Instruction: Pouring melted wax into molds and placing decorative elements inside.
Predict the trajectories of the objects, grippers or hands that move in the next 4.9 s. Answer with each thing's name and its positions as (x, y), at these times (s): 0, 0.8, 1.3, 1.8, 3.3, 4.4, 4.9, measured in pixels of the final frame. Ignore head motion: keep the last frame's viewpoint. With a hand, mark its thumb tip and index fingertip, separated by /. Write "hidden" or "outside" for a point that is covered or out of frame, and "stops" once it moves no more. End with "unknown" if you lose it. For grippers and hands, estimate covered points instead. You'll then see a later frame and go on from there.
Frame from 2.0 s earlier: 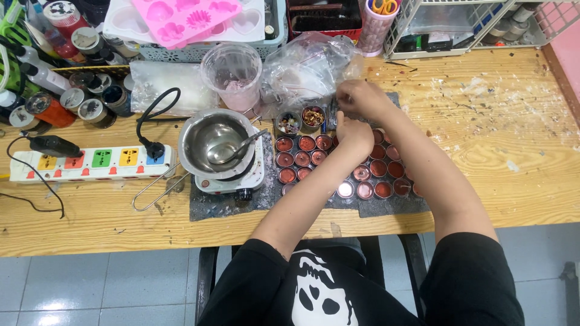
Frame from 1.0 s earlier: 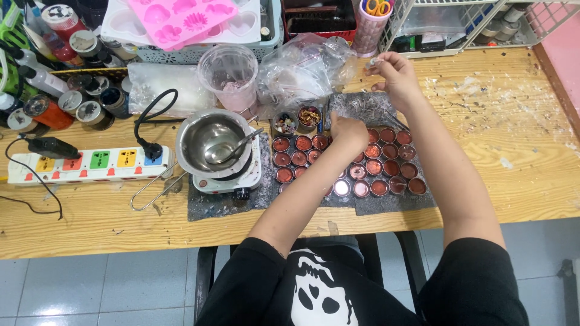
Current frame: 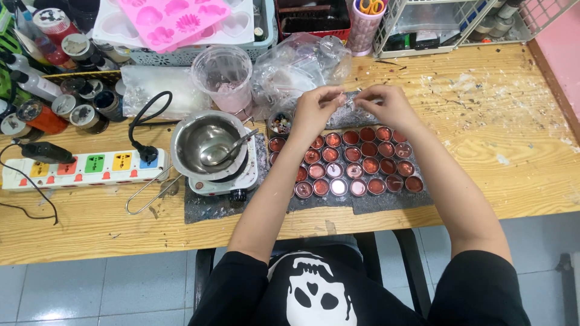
short candle wick: (350, 98) (328, 155) (322, 165) (326, 171) (341, 166) (357, 160) hidden
left hand: (342, 99)/(343, 91) (321, 153)/(324, 151) (309, 166)/(313, 154) (318, 169)/(317, 162) (337, 171)/(338, 162) (355, 167)/(353, 160) (341, 181)/(348, 161)
right hand: (358, 104)/(356, 99) (329, 163)/(331, 153) (329, 169)/(326, 163) (333, 167)/(325, 165) (341, 171)/(347, 164) (359, 165)/(364, 161) (362, 181)/(364, 177)

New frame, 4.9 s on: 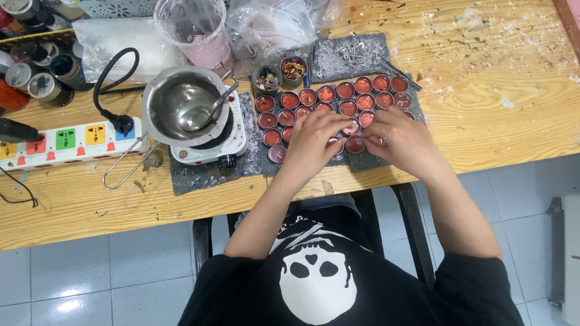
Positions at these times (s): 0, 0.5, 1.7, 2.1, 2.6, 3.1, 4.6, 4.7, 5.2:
short candle wick: hidden hidden hidden (366, 47) (345, 103) (325, 125) (336, 131) (338, 131) (343, 136)
left hand: (343, 144)/(351, 122) (347, 150)/(353, 132) (337, 83)/(338, 83) (341, 80)/(342, 73) (341, 100)/(345, 99) (325, 125)/(334, 125) (332, 136)/(332, 117) (335, 135)/(336, 118) (341, 142)/(339, 133)
right hand: (366, 143)/(368, 138) (358, 151)/(359, 143) (361, 72)/(361, 67) (357, 51)/(358, 46) (351, 102)/(351, 93) (329, 131)/(330, 122) (342, 132)/(348, 130) (344, 132)/(350, 126) (349, 143)/(344, 126)

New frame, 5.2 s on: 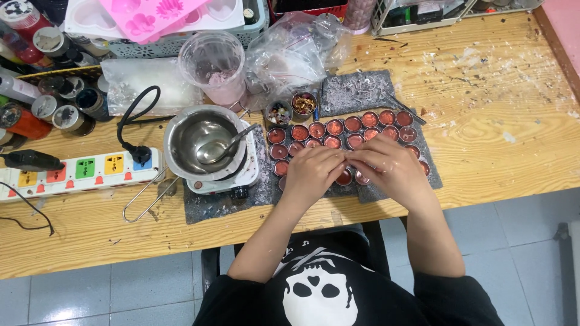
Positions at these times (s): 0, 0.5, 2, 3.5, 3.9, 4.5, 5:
short candle wick: (346, 158) (350, 160) (340, 168) stops
short candle wick: hidden hidden hidden hidden hidden (376, 57) (355, 133)
left hand: (345, 165)/(342, 156) (349, 167)/(349, 157) (327, 171)/(332, 156) (343, 105)/(341, 106) (343, 106)/(340, 104) (349, 108)/(342, 101) (347, 150)/(352, 135)
right hand: (353, 166)/(348, 151) (357, 165)/(357, 155) (344, 174)/(344, 168) (365, 92)/(365, 89) (360, 91)/(358, 87) (366, 59)/(371, 56) (356, 133)/(354, 133)

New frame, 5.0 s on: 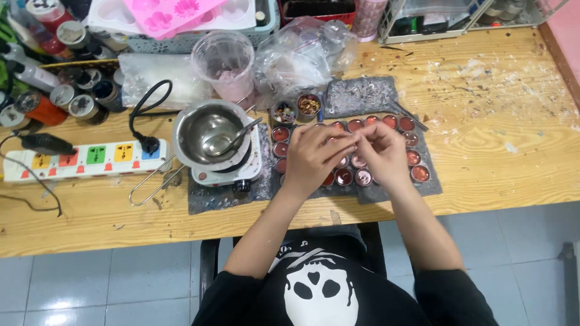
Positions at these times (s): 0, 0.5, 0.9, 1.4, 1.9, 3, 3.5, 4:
short candle wick: (357, 136) (314, 168) (316, 176) (320, 171) (326, 171) (333, 173) (334, 176) (339, 159)
left hand: (349, 151)/(354, 137) (310, 173)/(309, 167) (313, 182)/(311, 175) (317, 176)/(316, 168) (322, 176)/(321, 168) (329, 179)/(327, 167) (329, 184)/(327, 167) (299, 174)/(298, 156)
right hand: (358, 137)/(356, 137) (321, 169)/(319, 159) (318, 182)/(318, 172) (323, 174)/(325, 167) (329, 176)/(333, 171) (337, 180)/(340, 175) (339, 179)/(342, 174) (342, 162)/(344, 155)

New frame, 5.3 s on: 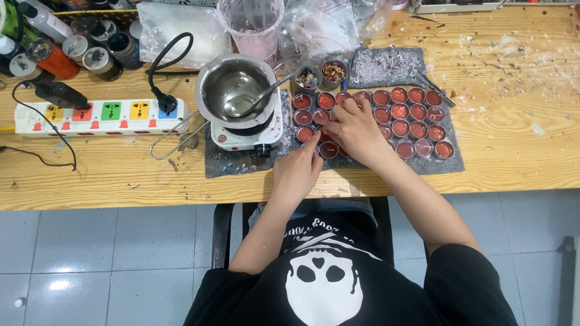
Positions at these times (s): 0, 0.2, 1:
left hand: (318, 157)/(317, 132) (318, 156)/(317, 132) (372, 96)/(372, 88)
right hand: (328, 134)/(328, 129) (329, 134)/(331, 127) (387, 65)/(392, 59)

